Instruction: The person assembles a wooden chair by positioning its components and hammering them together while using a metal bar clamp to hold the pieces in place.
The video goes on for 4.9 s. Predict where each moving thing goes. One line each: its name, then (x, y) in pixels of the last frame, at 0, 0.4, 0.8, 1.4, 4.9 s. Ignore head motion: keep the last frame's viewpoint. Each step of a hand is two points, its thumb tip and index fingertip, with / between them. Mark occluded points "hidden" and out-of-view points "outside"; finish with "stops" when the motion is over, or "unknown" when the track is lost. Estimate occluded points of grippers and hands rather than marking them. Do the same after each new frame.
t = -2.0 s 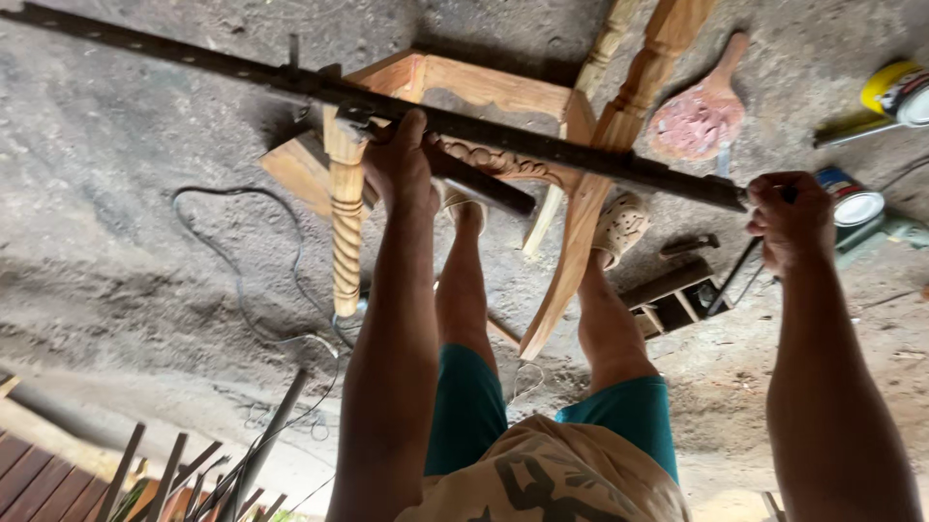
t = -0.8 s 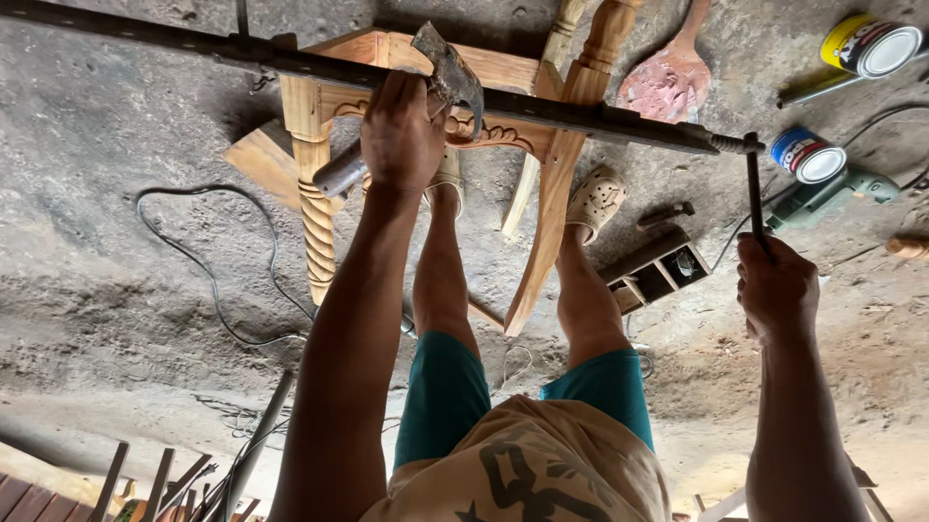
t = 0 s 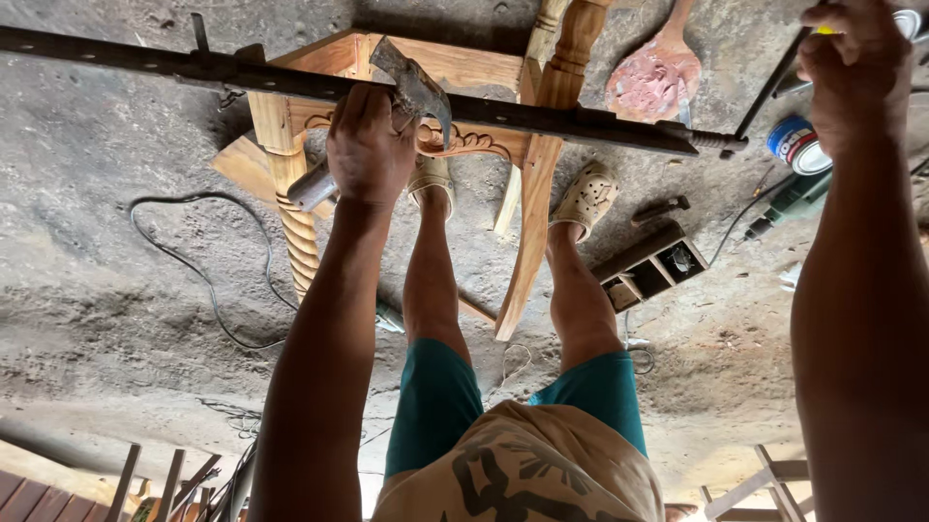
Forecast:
long metal bar clamp: (341, 90) (345, 88) (343, 81) (371, 80) (396, 55)
claw hammer: (377, 123) (389, 118) (394, 114) (395, 128) (324, 132)
carved wooden chair frame: (436, 133) (436, 133) (436, 133) (436, 133) (388, 102)
left hand: (412, 108)/(396, 108) (422, 110)/(400, 104) (421, 101)/(403, 102) (419, 103)/(405, 91) (283, 143)/(248, 144)
right hand: (815, 58)/(824, 6) (724, 81)/(730, 62) (705, 113)/(699, 115) (705, 148)/(708, 148) (367, 150)/(294, 120)

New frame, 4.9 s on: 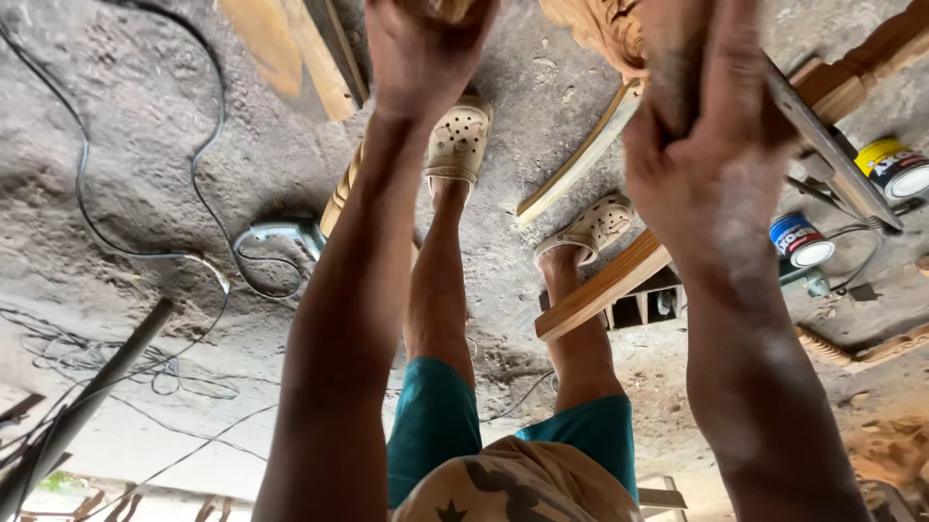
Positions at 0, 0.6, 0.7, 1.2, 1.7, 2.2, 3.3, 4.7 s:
long metal bar clamp: (813, 133) (813, 133) (813, 133) (813, 133) (813, 133) (813, 133) (813, 133) outside
claw hammer: (675, 51) (623, 8) outside (624, 8) (682, 4) outside (667, 288) (609, 260)
carved wooden chair frame: (602, 36) (572, 2) outside (579, 3) outside outside (652, 46) (615, 62)
left hand: (481, 14)/outside (446, 45)/outside (440, 42)/outside (438, 35)/outside (434, 22)/outside (457, 22)/outside (552, 13)/outside outside
right hand: (663, 100)/(730, 17) (625, 68)/outside (643, 59)/outside (634, 70)/outside (638, 59)/outside (651, 55)/outside (697, 318)/(694, 312) (920, 206)/(870, 193)

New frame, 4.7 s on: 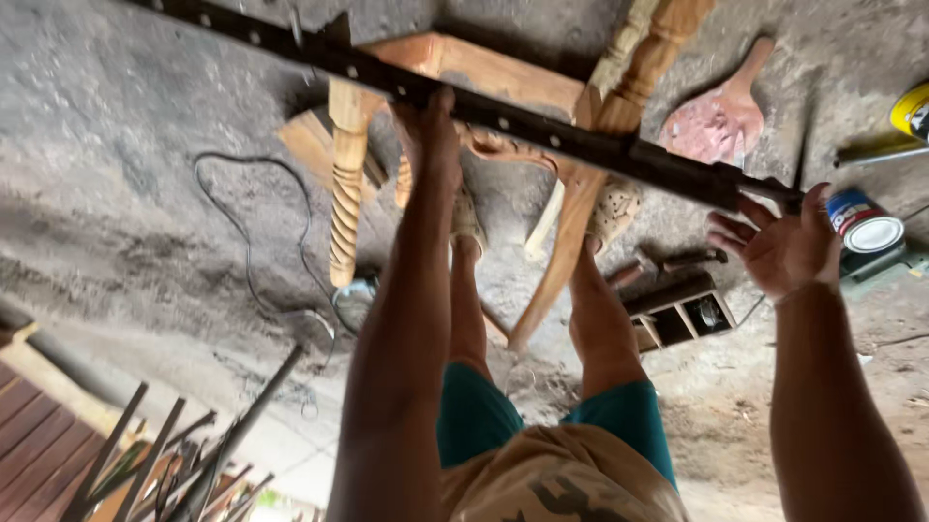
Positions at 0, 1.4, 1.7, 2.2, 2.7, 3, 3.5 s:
long metal bar clamp: (436, 99) (272, 217) (251, 219) (240, 171) stops
carved wooden chair frame: (493, 142) (493, 142) (493, 142) (484, 165) (466, 158) (523, 183) (510, 187)
left hand: (448, 95)/(409, 76) (257, 236)/(258, 235) (240, 233)/(242, 232) (266, 236)/(287, 222) (301, 239)/(328, 239) (364, 303)/(379, 274) (439, 325)/(450, 307)
right hand: (824, 192)/(786, 188) (340, 260)/(346, 237) (532, 297)/(577, 264) (519, 288)/(580, 279) (532, 277)/(583, 254) (584, 276)/(644, 259) (515, 317)/(587, 300)

